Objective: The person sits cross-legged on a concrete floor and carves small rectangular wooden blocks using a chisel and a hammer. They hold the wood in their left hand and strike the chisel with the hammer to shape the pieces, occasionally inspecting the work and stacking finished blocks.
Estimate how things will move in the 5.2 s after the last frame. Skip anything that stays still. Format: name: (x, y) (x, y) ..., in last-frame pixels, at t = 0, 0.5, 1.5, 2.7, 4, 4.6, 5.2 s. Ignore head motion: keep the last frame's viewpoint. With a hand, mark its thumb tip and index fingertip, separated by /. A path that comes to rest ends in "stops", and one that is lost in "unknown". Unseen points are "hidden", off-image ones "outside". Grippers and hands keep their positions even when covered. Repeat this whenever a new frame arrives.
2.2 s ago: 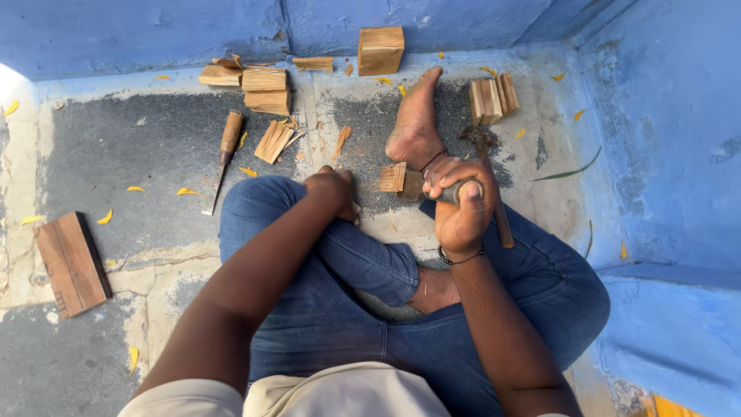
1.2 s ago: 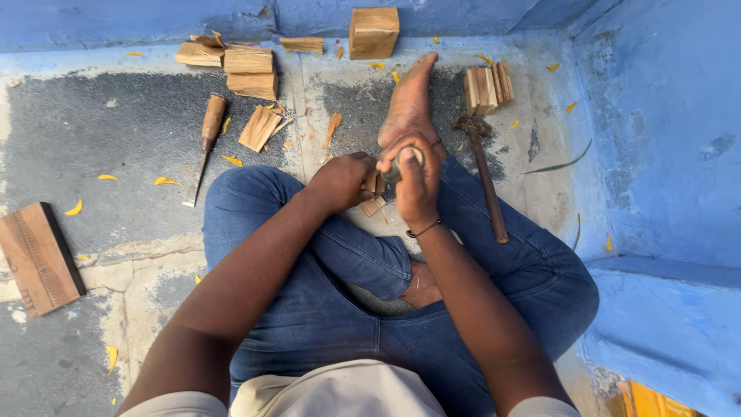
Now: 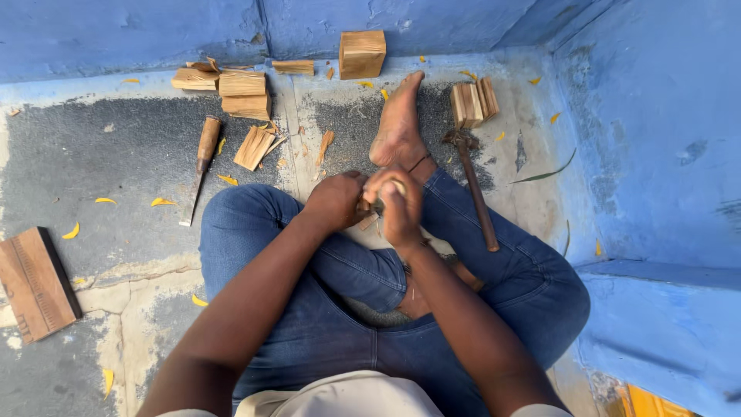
wide chisel with grey metal handle: (384, 199) (383, 196) (395, 193) (394, 195) (458, 199) (461, 198) (439, 196)
bunch of split wooden pieces: (364, 208) (363, 205) (355, 196) (363, 201) (365, 216) (374, 200) (364, 194)
left hand: (370, 216)/(370, 185) (373, 215)/(370, 186) (349, 187)/(348, 154) (368, 163)/(384, 169) (355, 218)/(374, 200) (378, 195)/(388, 171) (363, 163)/(379, 173)
right hand: (394, 188)/(380, 195) (392, 183)/(378, 191) (409, 173)/(390, 181) (376, 182)/(380, 183) (482, 155)/(486, 164) (501, 151)/(501, 163) (475, 157)/(484, 162)

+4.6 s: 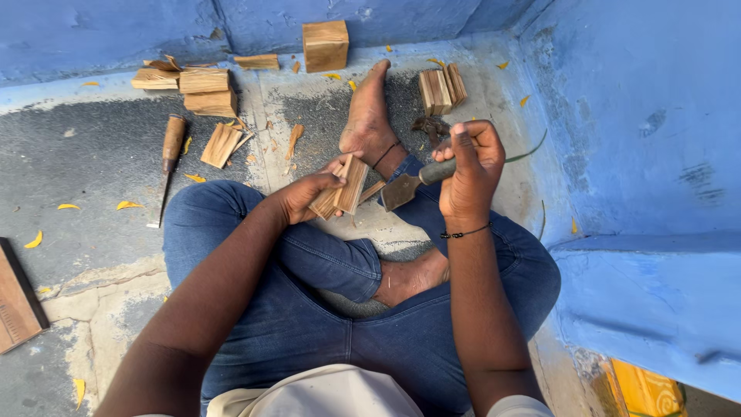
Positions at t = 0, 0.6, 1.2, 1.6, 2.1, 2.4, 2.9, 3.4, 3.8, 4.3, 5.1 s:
wide chisel with grey metal handle: (421, 178) (401, 178) (369, 182) (338, 204) (322, 219) (338, 207) (328, 223) (315, 214) (321, 209) (326, 202) (325, 203)
bunch of split wooden pieces: (342, 188) (333, 182) (305, 151) (287, 142) (282, 141) (280, 143) (283, 142) (280, 141) (293, 148) (304, 158) (307, 160)
left hand: (344, 182)/(355, 158) (329, 151)/(347, 160) (286, 126)/(300, 123) (266, 117)/(280, 115) (254, 113)/(275, 109) (252, 114)/(271, 112) (257, 115)/(274, 112) (252, 112)/(273, 112) (271, 120)/(291, 121) (287, 130)/(306, 133) (291, 133)/(306, 134)
right hand: (457, 127)/(459, 139) (434, 135)/(444, 140) (412, 198)/(392, 184) (347, 248)/(337, 225) (334, 249)/(327, 219) (347, 242)/(354, 206) (325, 257)/(325, 229) (329, 256)/(318, 217) (330, 247)/(323, 211) (333, 245)/(329, 207) (331, 251)/(330, 212)

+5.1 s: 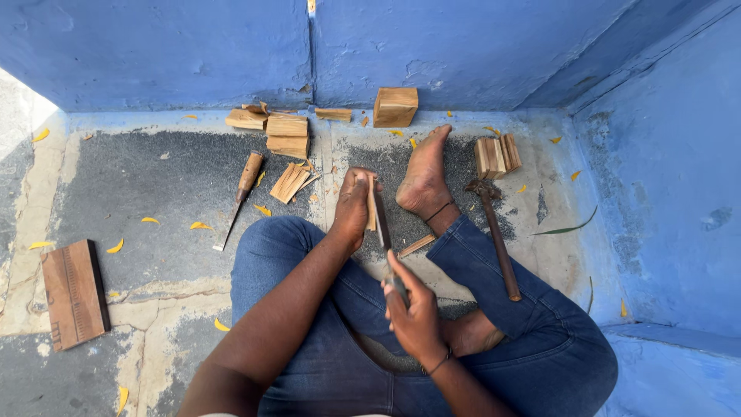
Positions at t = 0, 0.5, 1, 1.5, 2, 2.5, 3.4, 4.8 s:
wide chisel with grey metal handle: (387, 243) (373, 257) (375, 259) (369, 260) (375, 256) stops
bunch of split wooden pieces: (372, 202) (350, 190) (348, 187) (339, 179) (350, 182) (351, 183) (351, 186) (359, 186)
left hand: (362, 175)/(375, 178) (334, 162)/(344, 166) (329, 156)/(340, 163) (314, 148)/(326, 153) (329, 153)/(342, 159) (332, 155)/(345, 162) (333, 159)/(343, 164) (342, 156)/(357, 164)
right hand: (386, 289)/(390, 252) (378, 300)/(376, 262) (379, 299)/(378, 260) (377, 305)/(374, 267) (377, 297)/(376, 260) stops

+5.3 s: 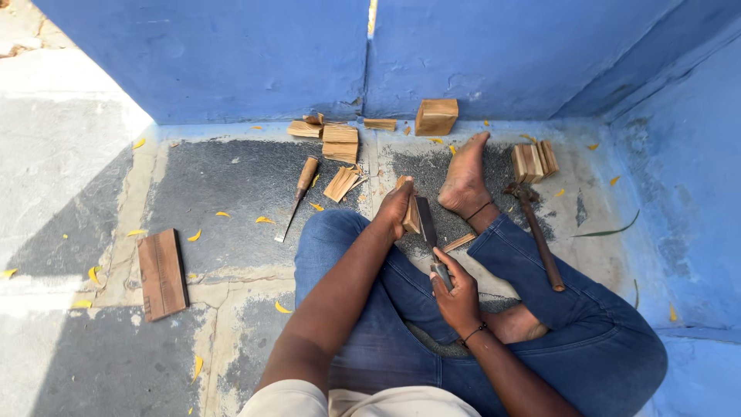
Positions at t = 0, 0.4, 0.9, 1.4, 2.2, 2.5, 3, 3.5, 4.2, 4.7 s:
wide chisel with grey metal handle: (432, 241) (494, 308) (548, 262) (511, 186) (522, 186) (509, 193) hidden hidden hidden hidden
bunch of split wooden pieces: (410, 208) (407, 214) (449, 175) (413, 186) (440, 174) (449, 178) (479, 190) (484, 198) (478, 202) (482, 204)
left hand: (411, 176)/(417, 187) (419, 207)/(401, 184) (474, 175)/(445, 140) (430, 187)/(417, 177) (458, 179)/(443, 162) (466, 187)/(453, 162) (492, 214)/(480, 176) (491, 218)/(480, 175) (477, 185)/(477, 177) (472, 177)/(472, 180)
right hand: (430, 273)/(432, 246) (463, 261)/(469, 235) (483, 246)/(491, 215) (470, 232)/(461, 215) (476, 222)/(471, 196) (476, 227)/(471, 202) (490, 189)/(482, 179) (491, 194)/(479, 185) (497, 197)/(483, 185) (514, 191)/(483, 189)

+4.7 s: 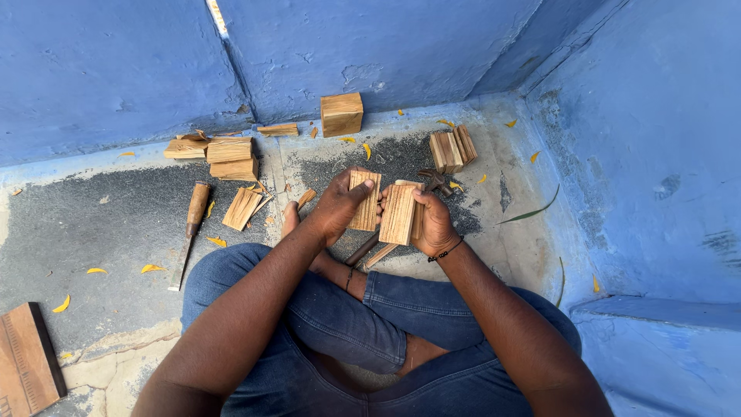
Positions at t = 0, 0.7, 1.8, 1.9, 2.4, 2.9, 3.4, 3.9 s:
bunch of split wooden pieces: (387, 208) (399, 201) (388, 199) (387, 199) (381, 202) (411, 206) (395, 208) (384, 201)
left hand: (371, 180)/(374, 182) (351, 164)/(363, 174) (375, 190)/(378, 182) (373, 188)/(378, 180) (359, 179)/(367, 171) (354, 177)/(358, 177) (392, 196)/(380, 173) (363, 183)/(386, 196)
right hand: (415, 191)/(386, 191) (398, 199)/(398, 181) (380, 211)/(383, 194) (379, 212)/(382, 193) (379, 217)/(379, 199) (410, 194)/(408, 182) (390, 196)/(390, 189) (377, 210)/(384, 187)

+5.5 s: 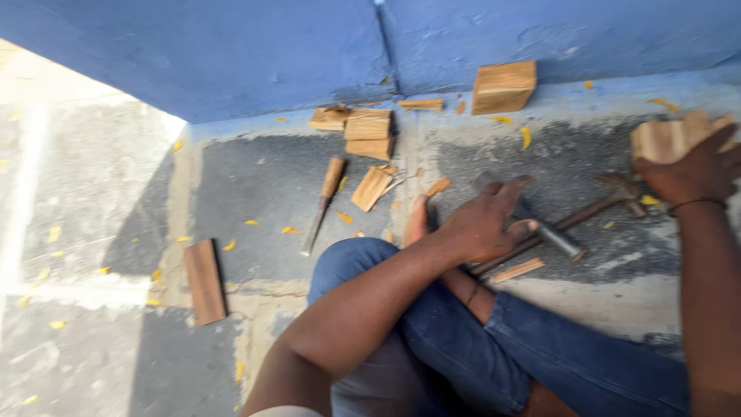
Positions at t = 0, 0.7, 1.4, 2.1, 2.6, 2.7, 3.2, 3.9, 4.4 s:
bunch of split wooden pieces: (662, 141) (704, 140) stops
thin wooden slab: (370, 188) (328, 182) (456, 168) (578, 292) (610, 307) (613, 302) (583, 265) (562, 286) (559, 283)
left hand: (534, 226)/(528, 174) (395, 156)/(383, 141) (468, 173)/(455, 138) (553, 253)/(557, 234) (569, 268)/(572, 250) (572, 263)/(570, 250) (533, 197)/(543, 208) (541, 204)/(569, 200) (569, 262)/(599, 207)
right hand: (637, 163)/outside (708, 211)/outside (578, 263)/(601, 203) (574, 244)/(574, 232) (570, 240)/(582, 229) (575, 230)/(583, 223) (583, 257)/(606, 221) (556, 269)/(551, 263) (530, 276)/(531, 267)

